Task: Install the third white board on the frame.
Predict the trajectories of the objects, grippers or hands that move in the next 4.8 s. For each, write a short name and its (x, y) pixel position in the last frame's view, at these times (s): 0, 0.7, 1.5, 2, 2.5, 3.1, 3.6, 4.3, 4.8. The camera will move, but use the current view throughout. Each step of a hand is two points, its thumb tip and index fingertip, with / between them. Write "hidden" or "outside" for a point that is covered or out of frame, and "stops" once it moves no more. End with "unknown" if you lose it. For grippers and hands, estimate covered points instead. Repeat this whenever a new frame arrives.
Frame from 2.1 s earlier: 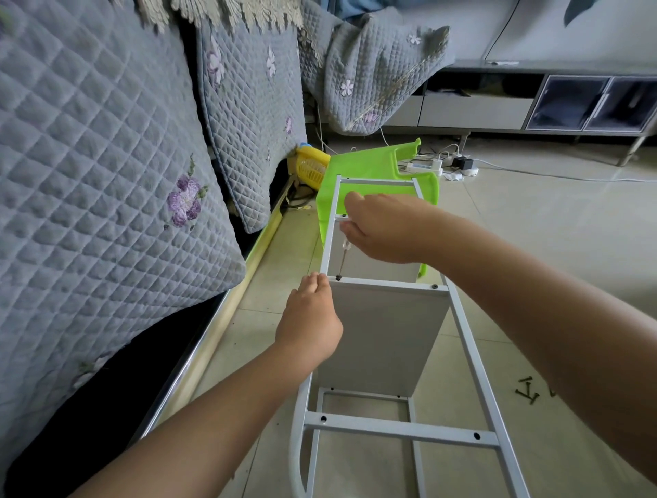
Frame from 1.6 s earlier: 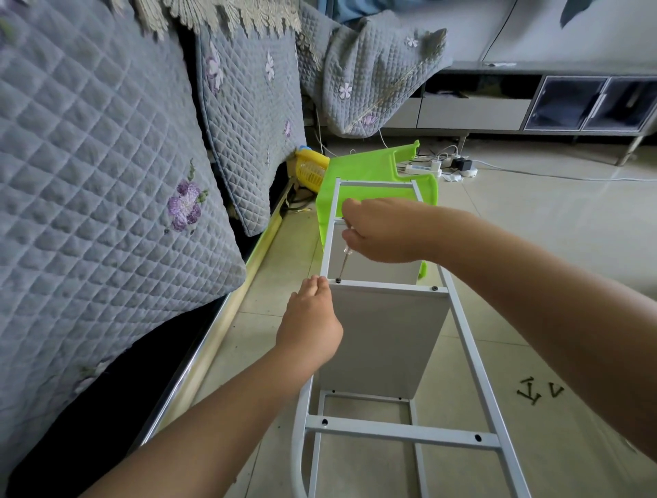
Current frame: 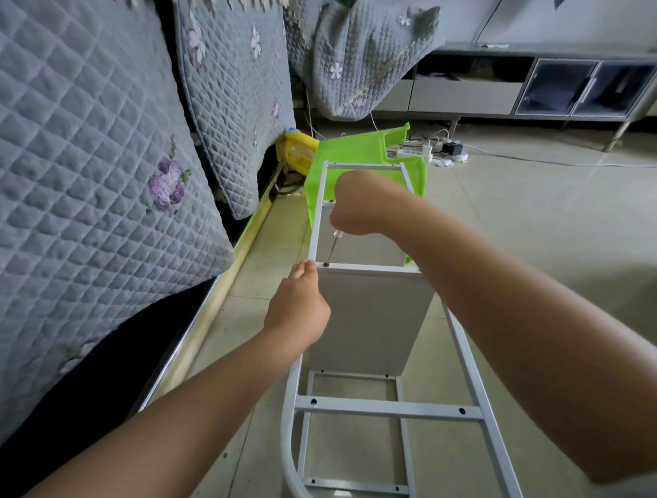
white metal shelf frame with boards: (370, 313) (369, 313) (373, 307) (373, 297) (370, 302) (388, 303) (368, 317) (361, 312) (357, 309)
clear-handled screwdriver: (336, 238) (336, 243) (461, 349) (466, 379) stops
left hand: (306, 286)/(307, 250) (309, 283)/(310, 251) (442, 260)/(417, 258) (439, 273)/(425, 277) (443, 272)/(429, 282) (440, 285)/(418, 264) (431, 277)/(422, 267) (423, 268)/(415, 260) (423, 268)/(414, 258)
right hand: (341, 207)/(349, 213) (334, 207)/(339, 215) (479, 362)/(473, 361) (468, 352)/(472, 356) (507, 375)/(524, 388) (440, 369)/(435, 367) (403, 383)/(395, 365) (398, 377)/(390, 373) (392, 378)/(388, 375)

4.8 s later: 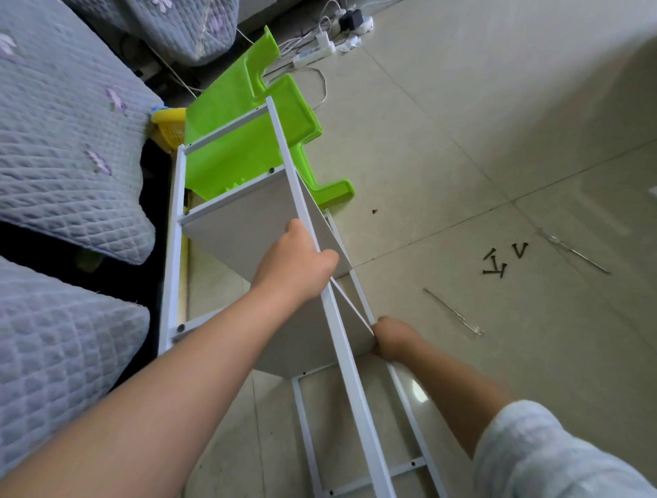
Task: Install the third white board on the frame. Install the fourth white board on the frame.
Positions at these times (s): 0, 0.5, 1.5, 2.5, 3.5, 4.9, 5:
white metal shelf frame with boards: (293, 313) (270, 343) (349, 398) (355, 408) (345, 392) stops
left hand: (323, 247)/(305, 243) (262, 277)/(253, 279) (228, 408)/(224, 394) (227, 412)/(231, 411) (227, 392)/(234, 391) (232, 397)/(215, 377) (230, 394)/(227, 391)
right hand: (375, 344)/(373, 339) (369, 340)/(370, 332) (441, 326)/(432, 314) (409, 335)/(424, 293) (406, 336)/(430, 347) (435, 342)/(436, 321) (433, 339)/(441, 325)

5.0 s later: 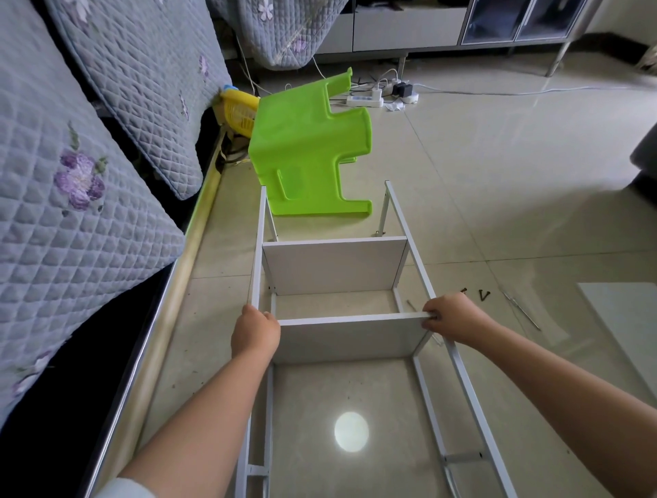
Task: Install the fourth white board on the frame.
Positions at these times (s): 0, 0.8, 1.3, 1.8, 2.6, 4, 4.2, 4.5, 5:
white metal shelf frame with boards: (349, 340) (392, 323) (355, 329) (322, 317) (326, 316) (337, 319) (337, 319) (343, 315) (334, 292)
left hand: (257, 312)/(248, 314) (285, 323)/(286, 325) (271, 340)/(277, 348) (159, 310)/(166, 313) (288, 298)/(283, 286) (314, 299)/(316, 275) (361, 268)/(360, 242) (417, 213)/(399, 207) (413, 222)/(397, 215)
right hand: (421, 319)/(427, 315) (466, 269)/(468, 271) (359, 259)/(351, 252) (246, 283)/(246, 282) (348, 293)/(352, 273) (375, 284)/(379, 282) (414, 258)/(400, 249) (470, 291)/(470, 299) (473, 304)/(468, 300)

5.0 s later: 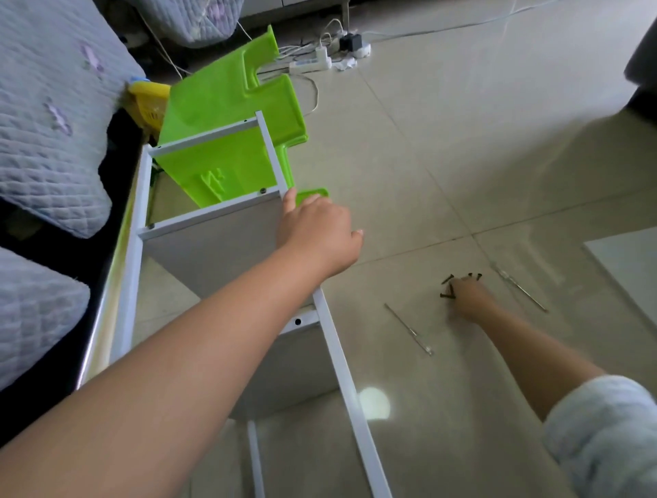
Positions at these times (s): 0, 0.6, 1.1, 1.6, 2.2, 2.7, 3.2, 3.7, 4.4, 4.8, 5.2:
white metal shelf frame with boards: (262, 349) (262, 368) (266, 365) (267, 360) (246, 391) (245, 399) (240, 397) (237, 399) (245, 389) stops
black screw: hidden (457, 325) (454, 338) (441, 314) hidden hidden (299, 279) (298, 305) (315, 298) (323, 309) (303, 312)
left hand: (359, 223)/(340, 214) (353, 222)/(340, 223) (348, 221)/(340, 223) (346, 215)/(333, 193) (271, 277)/(265, 269) (253, 354)/(245, 344) (255, 351)/(239, 341) (249, 356)/(242, 331) (242, 329)/(239, 325) (252, 326)/(242, 329) (255, 325)/(252, 316)
right hand: (461, 296)/(456, 290) (472, 319)/(471, 313) (463, 345)/(460, 338) (440, 323)/(454, 326) (313, 279)/(291, 284) (319, 251)/(292, 279) (292, 274)/(273, 275) (291, 301)/(277, 296) (322, 275)/(315, 297) (337, 275)/(328, 290) (291, 295)/(291, 294)

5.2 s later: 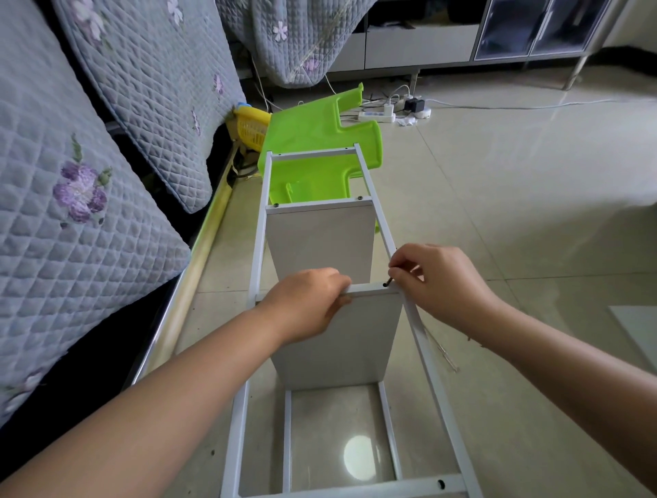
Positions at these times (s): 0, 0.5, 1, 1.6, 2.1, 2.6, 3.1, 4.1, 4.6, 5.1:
clear-handled screwdriver: (442, 351) (442, 351) (442, 351) (442, 351) (442, 351) (444, 335) (428, 219) (406, 235) (403, 242) (390, 241)
left hand: (351, 284)/(342, 282) (348, 285)/(339, 285) (350, 288)/(335, 290) (356, 291)/(339, 294) (365, 261)/(347, 276) (350, 255)/(344, 262) (341, 271)/(333, 241) (334, 265)/(328, 236) stops
right hand: (388, 263)/(384, 266) (377, 276)/(376, 278) (368, 271)/(375, 274) (364, 257)/(416, 284) (444, 349)/(446, 344) (441, 356)/(441, 351) (421, 186)/(426, 198) (392, 192)/(408, 207) (376, 205)/(414, 228) (373, 203)/(379, 218)

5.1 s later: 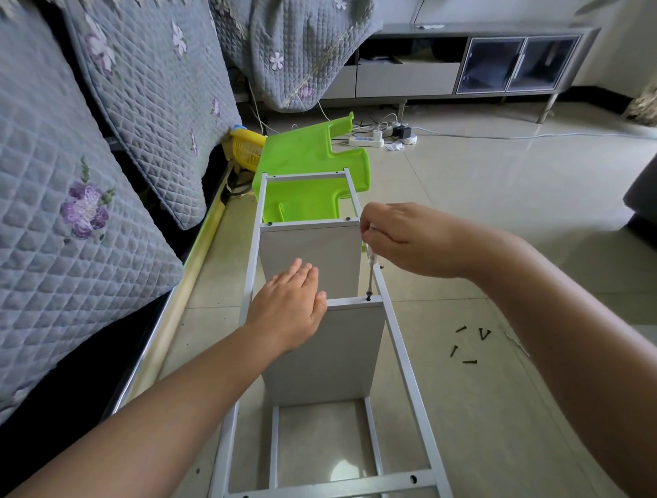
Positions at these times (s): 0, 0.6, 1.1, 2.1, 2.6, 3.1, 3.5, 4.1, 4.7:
clear-handled screwdriver: (372, 262) (376, 263) (388, 260) (393, 272) (383, 258) (403, 270) (396, 265) (397, 270) (390, 268)
right hand: (359, 227)/(364, 241) (360, 238)/(358, 241) (373, 221)/(422, 234) (376, 245)/(380, 247) (364, 235)/(372, 233) (363, 236)/(411, 254) (368, 251)/(389, 255) (374, 249)/(395, 256) (378, 252)/(384, 256)

